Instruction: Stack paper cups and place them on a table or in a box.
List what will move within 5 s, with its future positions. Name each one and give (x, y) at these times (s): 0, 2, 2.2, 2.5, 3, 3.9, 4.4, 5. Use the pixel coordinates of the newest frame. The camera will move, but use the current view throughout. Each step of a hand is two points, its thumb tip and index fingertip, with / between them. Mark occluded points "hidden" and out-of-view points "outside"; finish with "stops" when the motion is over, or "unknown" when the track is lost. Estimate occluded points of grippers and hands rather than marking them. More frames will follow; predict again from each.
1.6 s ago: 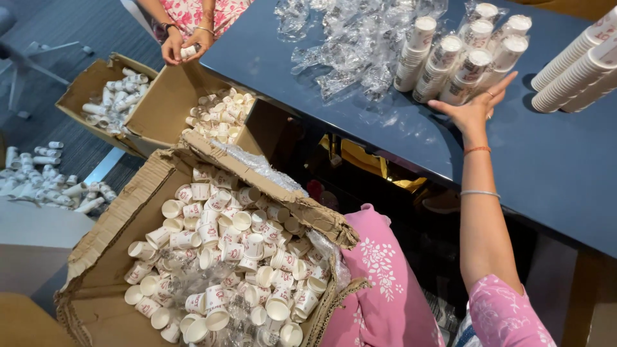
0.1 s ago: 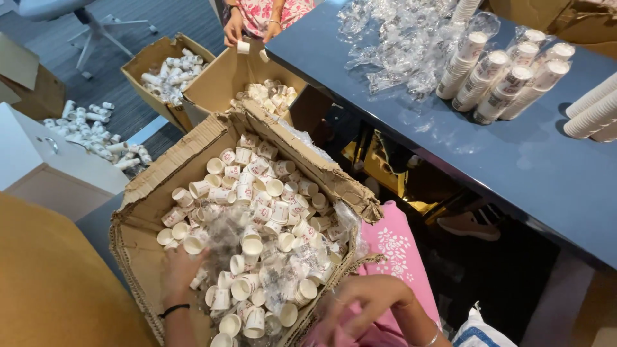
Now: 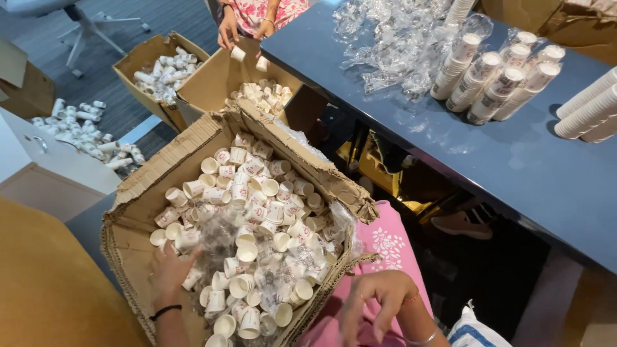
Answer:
crumpled clear plastic wrappers: (220, 234) hidden hidden hidden hidden (212, 233) (210, 228) (207, 221)
right hand: (331, 318)/(309, 301) (279, 283)/(292, 264) (269, 257)/(277, 250) (273, 260)/(283, 255) (283, 262)/(288, 254) stops

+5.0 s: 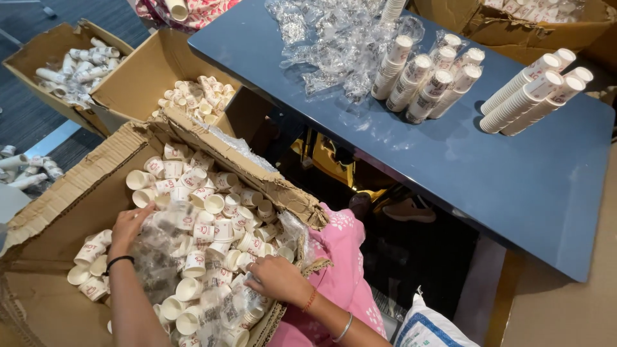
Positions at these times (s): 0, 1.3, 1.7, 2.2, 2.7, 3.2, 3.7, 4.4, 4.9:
stack of white paper cups: hidden hidden hidden hidden hidden hidden (222, 280) (241, 280) (251, 276)
crumpled clear plastic wrappers: (159, 246) (145, 287) stops
left hand: (153, 208)/(143, 211) (56, 230)/(101, 218) (84, 255)/(144, 264) (112, 307)/outside (285, 247)/(305, 232) (219, 275)/(207, 257) (230, 296)/(217, 259) (243, 295)/(232, 263) (257, 289)/(244, 261)
right hand: (249, 285)/(253, 273) outside/(266, 311) (341, 316)/(264, 274) (330, 304)/(266, 277) (280, 293)/(266, 285) (244, 250)/(243, 251) (232, 267)/(228, 261) (254, 265)/(247, 261) (264, 254)/(261, 249)

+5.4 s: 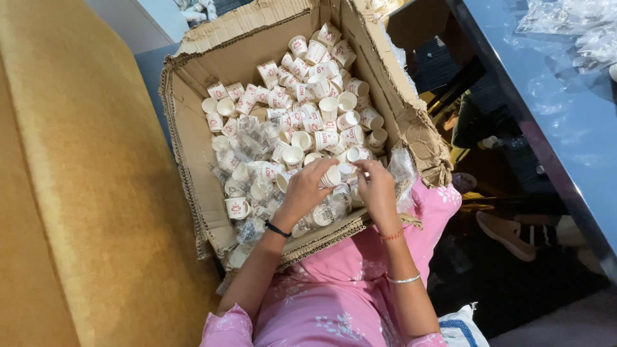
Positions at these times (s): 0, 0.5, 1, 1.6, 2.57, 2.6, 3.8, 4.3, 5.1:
left hand: (339, 190)/(339, 161) (336, 184)/(331, 160) (339, 188)/(332, 155) (344, 196)/(340, 163) (329, 182)/(322, 153) (331, 183)/(324, 152) (344, 189)/(331, 154) (343, 189)/(338, 160) (339, 186)/(331, 164)
right hand: (359, 172)/(358, 162) (370, 167)/(369, 161) (365, 168)/(365, 164) (350, 177)/(349, 173) (354, 170)/(353, 164) (353, 171)/(353, 166) (362, 173)/(359, 167) (353, 182)/(352, 176) (358, 185)/(352, 179)

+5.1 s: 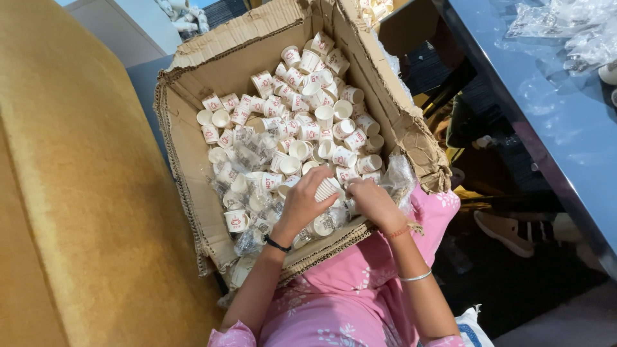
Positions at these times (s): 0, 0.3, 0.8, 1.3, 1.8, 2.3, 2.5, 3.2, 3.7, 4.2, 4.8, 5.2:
stack of white paper cups: (327, 190) (325, 191) (332, 194) (332, 191) (330, 194) (321, 184) (321, 186) (327, 193) (334, 194) stops
white paper cup with red print: hidden hidden (351, 143) (351, 143) (350, 144) (327, 170) hidden hidden hidden hidden hidden hidden
white paper cup with red print: hidden hidden hidden hidden hidden hidden hidden (340, 147) (354, 184) (355, 184) hidden hidden
left hand: (338, 196)/(330, 173) (339, 197)/(326, 181) (347, 206)/(343, 167) (346, 201)/(335, 162) (341, 201)/(332, 181) (333, 197)/(317, 154) (335, 199)/(321, 156) (337, 206)/(330, 171) (342, 209)/(340, 167) (343, 209)/(342, 170) (345, 212)/(347, 172) (341, 209)/(342, 180)
right hand: (357, 192)/(351, 187) (358, 195)/(357, 195) (351, 193)/(363, 181) (357, 184)/(355, 177) (350, 169)/(350, 159) (341, 174)/(339, 172) (337, 186)/(335, 186) (344, 141)/(349, 139) (359, 173)/(357, 170) (361, 174)/(359, 169) (354, 177)/(355, 175) (357, 148)/(357, 149)

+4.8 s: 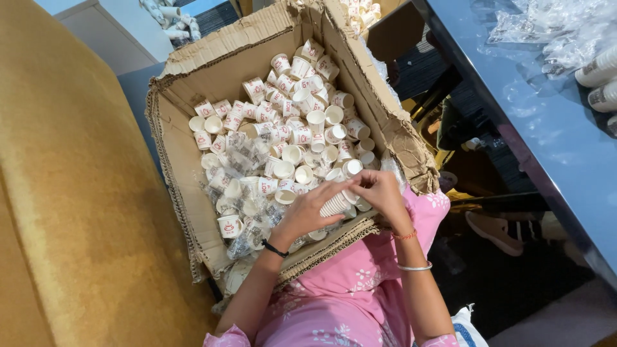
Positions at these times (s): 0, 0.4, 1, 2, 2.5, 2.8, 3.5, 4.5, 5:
stack of white paper cups: (336, 202) (333, 203) (323, 195) (330, 190) (334, 191) (335, 190) (336, 193) (335, 201) (332, 200)
few nested paper cups: hidden hidden (354, 147) (351, 174) (351, 175) (352, 176) hidden hidden hidden
left hand: (343, 218)/(345, 179) (340, 215)/(340, 187) (336, 205)/(327, 177) (337, 205)/(327, 174) (340, 210)/(338, 176) (336, 208)/(327, 176) (339, 212)/(333, 175) (338, 213)/(341, 176) (332, 214)/(339, 178)
right hand: (352, 183)/(353, 181) (355, 154)/(355, 155) (360, 154)/(353, 150) (358, 182)/(368, 168) (353, 192)/(359, 181) (358, 188)/(365, 181) (355, 191)/(362, 181) (356, 188)/(349, 187) (365, 190)/(361, 186)

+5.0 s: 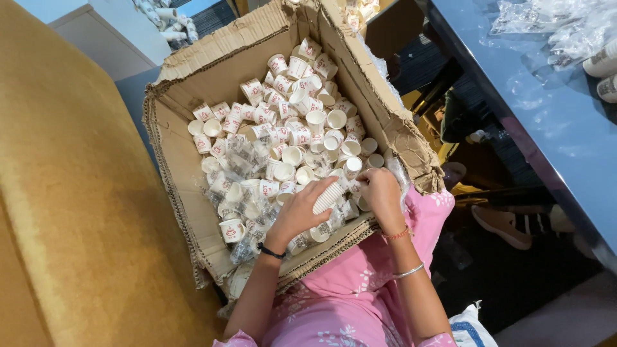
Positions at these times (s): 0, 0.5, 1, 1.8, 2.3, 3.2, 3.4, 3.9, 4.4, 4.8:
stack of white paper cups: (329, 196) (330, 196) (339, 200) (380, 169) (381, 166) (361, 185) (350, 190) (346, 196) (344, 190) (340, 186)
clear printed plastic sleeve: hidden hidden hidden (327, 192) (307, 157) (307, 141) (312, 139) (324, 134) (311, 132) (306, 144)
white paper cup with red print: (353, 186) (350, 174) hidden hidden hidden hidden hidden hidden hidden hidden
left hand: (330, 211)/(335, 174) (330, 212)/(335, 174) (340, 214)/(349, 184) (321, 200)/(317, 177) (330, 215)/(323, 171) (305, 177)/(306, 167) (299, 170)/(298, 168) (310, 179)/(308, 175) (323, 192)/(323, 190) (331, 198)/(329, 198)
right hand: (363, 184)/(358, 180) (355, 180)/(355, 174) (352, 188)/(352, 161) (401, 177)/(381, 156) (404, 176)/(384, 155) (384, 185)/(360, 166) (367, 198)/(348, 172) (350, 207)/(344, 175) (348, 207)/(347, 169) (345, 202)/(362, 156)

